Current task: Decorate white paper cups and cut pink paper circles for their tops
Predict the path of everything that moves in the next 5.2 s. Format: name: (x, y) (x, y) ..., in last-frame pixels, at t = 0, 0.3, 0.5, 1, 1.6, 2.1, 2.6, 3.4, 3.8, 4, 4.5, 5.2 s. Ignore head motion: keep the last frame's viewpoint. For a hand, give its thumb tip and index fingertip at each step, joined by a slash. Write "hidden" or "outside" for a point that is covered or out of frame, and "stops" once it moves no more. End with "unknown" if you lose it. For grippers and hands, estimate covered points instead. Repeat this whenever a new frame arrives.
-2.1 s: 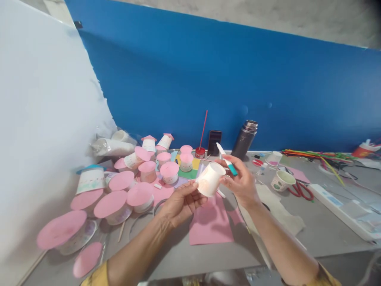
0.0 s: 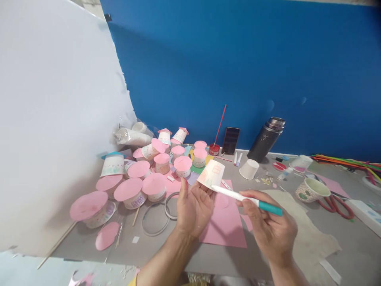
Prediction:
white paper cup with drawings: (211, 175) (213, 176) (213, 176) (212, 176) (226, 190) (219, 181) (217, 181) (214, 180) (214, 180) (211, 180) (216, 184) (221, 192)
white marker with teal cap: (247, 200) (251, 201) (251, 203) (260, 201) (246, 172) (268, 179) (253, 211) (257, 207) (256, 212) (258, 212) (273, 190) (248, 175)
left hand: (188, 174)/(207, 167) (187, 176)/(205, 168) (187, 176)/(205, 169) (186, 175)/(206, 170) (197, 179)/(225, 181) (188, 182)/(213, 176) (188, 182)/(209, 176) (187, 184)/(207, 178) (187, 185)/(208, 178) (184, 185)/(209, 180) (188, 185)/(215, 178) (187, 191)/(213, 182)
right hand: (244, 201)/(241, 197) (248, 201)/(245, 197) (249, 203)/(246, 199) (259, 202)/(255, 200) (239, 180)/(240, 166) (261, 184)/(260, 173) (250, 213)/(244, 206) (253, 210)/(247, 203) (253, 212)/(247, 205) (256, 211)/(250, 206) (269, 192)/(262, 182) (242, 180)/(243, 170)

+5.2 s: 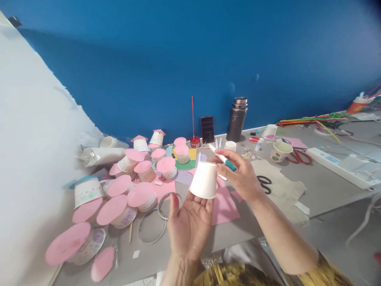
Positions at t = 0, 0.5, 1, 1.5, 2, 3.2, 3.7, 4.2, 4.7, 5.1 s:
white marker with teal cap: (222, 157) (244, 198) (236, 198) (239, 197) (248, 197) (243, 200) (247, 196) (244, 203) (247, 202) (250, 201)
left hand: (173, 190)/(196, 173) (176, 187)/(191, 173) (175, 188)/(191, 174) (176, 189)/(196, 176) (177, 188)/(199, 176) (174, 199)/(193, 175) unknown
right hand: (217, 163)/(218, 154) (238, 202)/(232, 194) (231, 199)/(226, 197) (234, 196)/(229, 194) (243, 196)/(237, 193) (236, 199)/(231, 196) (240, 197)/(236, 193) (238, 202)/(232, 199) (240, 200)/(234, 199) (241, 197)/(236, 196)

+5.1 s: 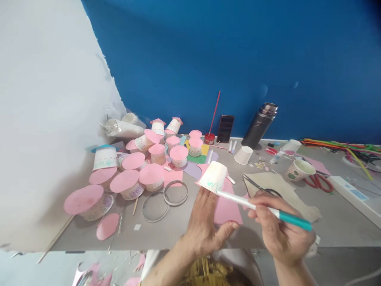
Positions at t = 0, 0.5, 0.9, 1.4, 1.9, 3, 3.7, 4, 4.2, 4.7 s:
white paper cup with drawings: (213, 178) (213, 179) (213, 181) (215, 182) (216, 184) (214, 182) (212, 160) (204, 155) (205, 158) (207, 165)
white marker with teal cap: (265, 210) (263, 202) (263, 204) (257, 202) (246, 202) (264, 202) (309, 183) (297, 172) (271, 171) (328, 162)
left hand: (240, 228)/(226, 181) (242, 226)/(227, 184) (243, 228)/(227, 184) (244, 231)/(227, 186) (244, 230)/(228, 190) (241, 227)/(226, 185) (185, 153)/(205, 151) (186, 150)/(198, 147) (188, 155)/(199, 149) (193, 162)/(200, 156)
right hand: (256, 203)/(251, 201) (255, 200)/(251, 198) (254, 200)/(249, 198) (250, 199)/(245, 196) (242, 199)/(238, 201) (254, 199)/(249, 199) (303, 187)/(293, 182) (295, 180)/(288, 176) (276, 181)/(269, 176) (331, 169)/(322, 167)

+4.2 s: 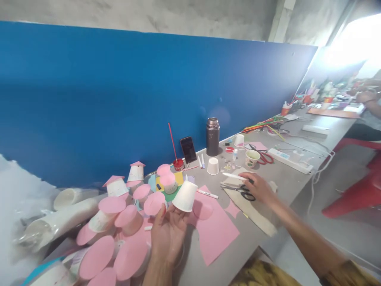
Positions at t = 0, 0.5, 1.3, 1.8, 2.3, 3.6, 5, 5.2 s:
white paper cup with drawings: (185, 196) (190, 202) (193, 203) (220, 233) (211, 224) (212, 225) (175, 199) (174, 199)
white marker with teal cap: (238, 178) (263, 152) (267, 150) (261, 156) stops
long red paintbrush: (173, 142) (173, 142) (173, 142) (173, 142) (173, 142) (173, 142) (225, 159) (223, 167)
left hand: (168, 204)/(175, 191) (176, 207)/(180, 198) (176, 208)/(180, 205) (198, 232)/(215, 233) (189, 222)/(202, 221) (189, 218)/(204, 220) (156, 209)/(174, 191) (172, 214)/(176, 192)
right hand: (245, 179)/(239, 177) (267, 152)/(263, 152) (272, 155)/(269, 154) (224, 193)/(223, 196) (210, 196)/(210, 195) (200, 175)/(201, 175) (211, 164)/(209, 167) (207, 175)/(204, 177)

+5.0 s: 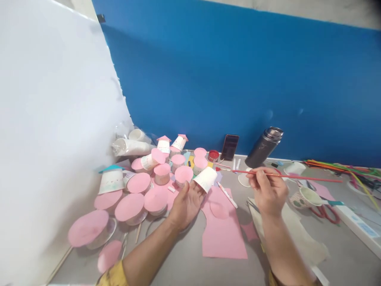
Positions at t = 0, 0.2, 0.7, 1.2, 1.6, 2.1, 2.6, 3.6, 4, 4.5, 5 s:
white paper cup with drawings: (205, 180) (205, 178) (206, 180) (207, 180) (207, 180) (207, 181) (209, 182) (206, 181) (211, 184) (222, 188) (207, 183)
long red paintbrush: (282, 176) (275, 181) (275, 186) (278, 186) (279, 186) (274, 185) (275, 185) (279, 189) (266, 185) (252, 191) (296, 216)
left hand: (189, 177)/(206, 172) (201, 189)/(207, 174) (220, 215)/(215, 183) (218, 214)/(213, 181) (218, 213)/(213, 182) (212, 204)/(210, 176) (197, 186)/(212, 176) (185, 176)/(202, 174) (184, 175)/(208, 178) (195, 197)/(220, 191) (182, 192)/(201, 178)
right hand: (259, 170)/(254, 172) (249, 178)/(243, 178) (245, 183)/(240, 182) (246, 182)/(241, 181) (246, 183)/(242, 182) (245, 184)/(240, 184) (244, 184)/(239, 185) (246, 187)/(240, 187) (242, 174)/(237, 167) (228, 180)/(225, 173) (261, 192)/(246, 185)

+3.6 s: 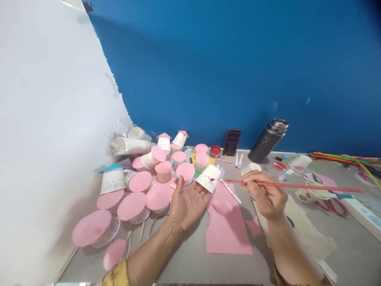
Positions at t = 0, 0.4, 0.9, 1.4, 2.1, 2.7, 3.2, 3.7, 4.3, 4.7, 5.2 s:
white paper cup with drawings: (208, 178) (213, 181) (225, 185) (209, 181) (210, 184) (213, 187) (213, 187) (212, 189) stops
long red paintbrush: (286, 186) (270, 181) (255, 187) (302, 212) (317, 237) (303, 226) (305, 226) (314, 230) (307, 227) (311, 226) (326, 229)
left hand: (186, 173)/(203, 171) (185, 173)/(210, 175) (197, 196)/(222, 188) (183, 191)/(202, 176) (190, 201)/(207, 180) (192, 204)/(210, 183) (190, 199)/(210, 183) (188, 198)/(209, 184) (194, 208)/(209, 186) (199, 211)/(209, 188) (190, 201)/(210, 186)
right hand: (249, 183)/(244, 184) (245, 170)/(240, 163) (231, 177)/(227, 169) (267, 190)/(250, 182) (260, 214)/(259, 211) (255, 207)/(253, 205) (257, 208)/(255, 205) (259, 209)/(257, 206) (254, 207)/(251, 206) (254, 204)/(251, 203) (270, 202)/(265, 199)

